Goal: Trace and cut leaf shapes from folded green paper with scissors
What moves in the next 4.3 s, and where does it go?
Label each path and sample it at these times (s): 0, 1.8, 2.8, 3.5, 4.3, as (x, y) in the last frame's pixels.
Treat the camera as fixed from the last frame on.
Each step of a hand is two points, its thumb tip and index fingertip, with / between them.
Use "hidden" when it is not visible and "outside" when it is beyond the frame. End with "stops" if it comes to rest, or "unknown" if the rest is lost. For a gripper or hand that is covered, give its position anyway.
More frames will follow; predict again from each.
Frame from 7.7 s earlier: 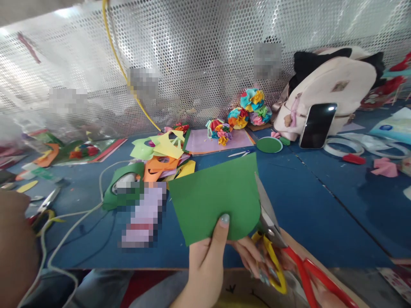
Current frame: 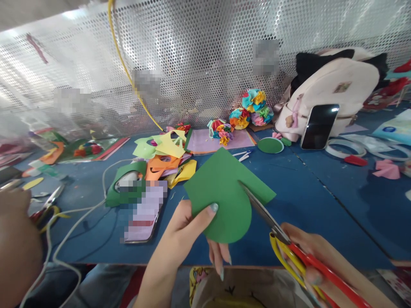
green paper sheet: (227, 195) (238, 145) (248, 156) stops
red and yellow scissors: (286, 240) (284, 169) (285, 179) stops
left hand: (225, 206)/(226, 250) (240, 150)/(246, 166) (252, 159)/(260, 175) (252, 161)/(259, 178) (247, 161)/(255, 182)
right hand: (304, 259)/(283, 256) (293, 179)/(284, 185) (295, 187)/(281, 189) (297, 188)/(283, 193) (288, 186)/(279, 189)

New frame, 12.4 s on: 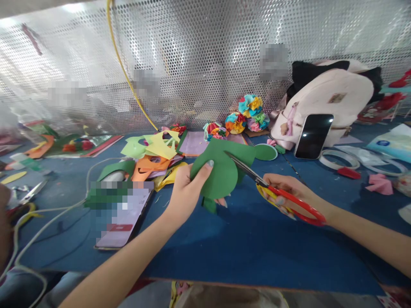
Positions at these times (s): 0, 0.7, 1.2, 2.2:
green paper sheet: (220, 169) (233, 179) (232, 180) (229, 181)
left hand: (216, 161)/(222, 187) (236, 175)/(232, 198) (236, 175)/(233, 195) (233, 173)/(233, 198)
right hand: (271, 199)/(269, 197) (287, 208)/(262, 201) (281, 204)/(266, 201) (282, 203)/(271, 198)

